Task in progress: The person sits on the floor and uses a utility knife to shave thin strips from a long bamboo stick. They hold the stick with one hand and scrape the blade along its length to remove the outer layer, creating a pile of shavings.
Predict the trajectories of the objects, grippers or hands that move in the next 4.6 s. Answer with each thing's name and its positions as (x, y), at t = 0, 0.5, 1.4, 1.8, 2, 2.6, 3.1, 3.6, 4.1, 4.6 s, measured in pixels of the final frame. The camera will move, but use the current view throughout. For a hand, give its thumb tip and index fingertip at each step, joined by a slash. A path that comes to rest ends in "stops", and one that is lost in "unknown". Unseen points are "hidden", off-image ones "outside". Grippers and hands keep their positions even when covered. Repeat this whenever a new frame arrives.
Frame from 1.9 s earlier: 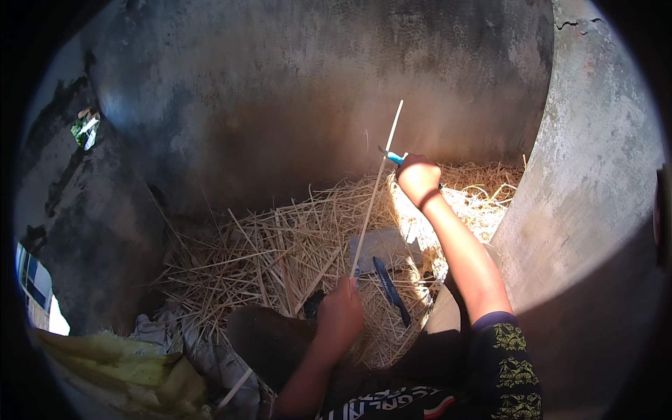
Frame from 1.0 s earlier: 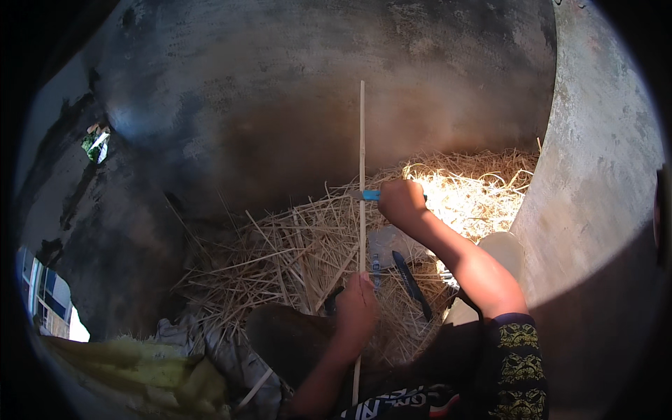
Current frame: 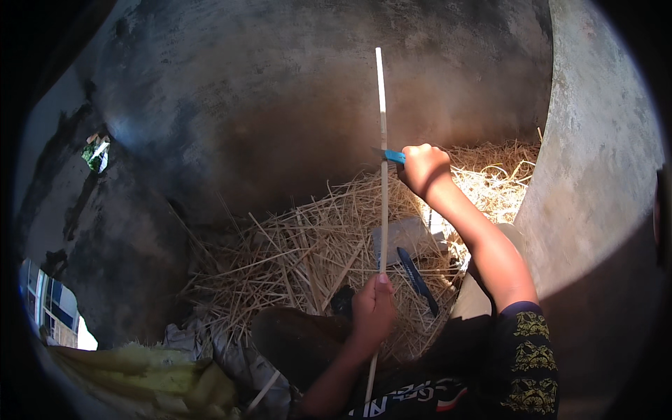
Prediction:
long thin bamboo stick: (384, 226) (363, 230) (372, 232) (379, 234) (388, 242) (372, 235) (343, 238) (346, 245) (356, 241) (380, 239)
bright blue utility knife: (402, 159) (378, 197) (417, 143) (418, 143) (425, 145) (403, 170) (378, 201) (363, 229) (372, 227) (403, 161)
left hand: (381, 276)/(388, 291) (363, 268)/(371, 286) (370, 269)/(377, 284) (378, 269)/(384, 284) (384, 265)/(389, 282) (364, 260)/(378, 272) (342, 257)/(354, 264) (350, 261)/(358, 270) (358, 265)/(367, 274) (380, 271)/(385, 279)
right hand: (407, 164)/(412, 166) (384, 194)/(388, 195) (389, 145)/(398, 161) (393, 139)/(395, 145) (404, 140)/(406, 146) (396, 175)/(404, 175) (369, 204)/(381, 202) (368, 217)/(371, 215) (380, 222)/(384, 222) (410, 163)/(410, 165)

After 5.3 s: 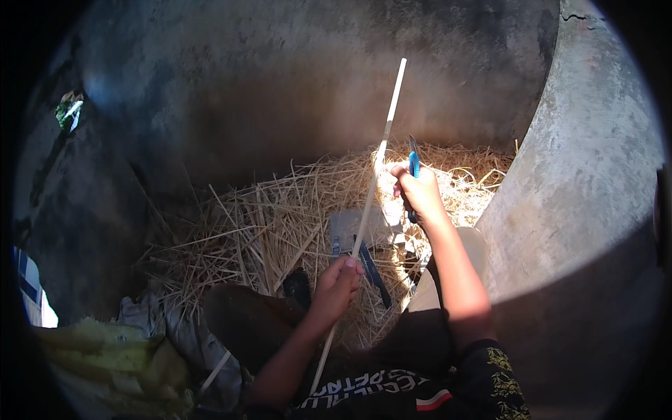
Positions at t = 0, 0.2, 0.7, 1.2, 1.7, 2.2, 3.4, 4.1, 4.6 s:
long thin bamboo stick: (363, 224) (365, 226) (359, 222) (350, 217) (326, 215) (326, 217) (326, 222) (337, 222) (323, 220)
bright blue utility knife: (414, 172) (409, 172) (405, 173) (397, 173) (353, 210) (348, 211) (347, 198) (361, 162) (356, 206)
left hand: (350, 262)/(358, 274) (355, 264)/(362, 278) (348, 263)/(356, 279) (341, 257)/(349, 274) (324, 248)/(334, 264) (330, 254)/(335, 266) (329, 256)/(335, 268) (340, 261)/(343, 274) (319, 246)/(330, 263)
right hand: (394, 170)/(392, 175) (389, 167)/(385, 168) (384, 165)/(378, 172) (374, 168)/(371, 178) (346, 214)/(354, 213) (339, 205)/(351, 207) (341, 205)/(357, 203) (367, 169)/(370, 170) (355, 215)/(363, 212)

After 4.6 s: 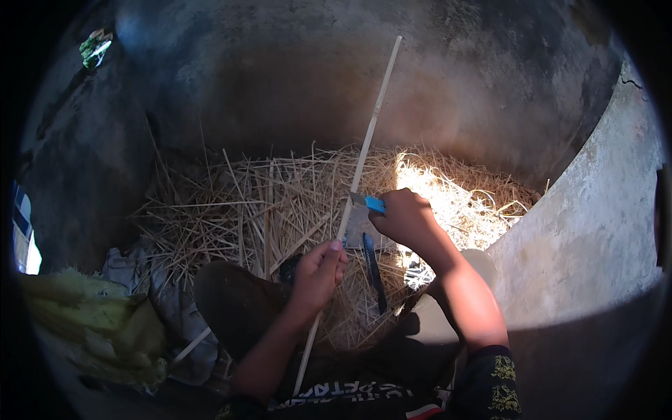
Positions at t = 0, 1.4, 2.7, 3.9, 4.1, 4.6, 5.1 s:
long thin bamboo stick: (345, 215) (358, 222) (360, 216) (355, 212) (343, 219) (360, 216) (357, 214)
bright blue utility knife: (380, 207) (387, 187) (385, 180) (465, 145) (447, 153) (414, 162) (426, 158)
left hand: (336, 242)/(343, 263) (353, 258)/(357, 275) (349, 261)/(350, 278) (340, 260)/(342, 278) (336, 258)/(338, 275) (347, 257)/(349, 274) (342, 256)/(346, 273)
right hand: (377, 216)/(386, 215) (386, 193)/(394, 195) (381, 186)/(392, 191) (444, 143)/(443, 155) (426, 140)/(420, 155) (388, 150)/(384, 159) (402, 149)/(398, 154)

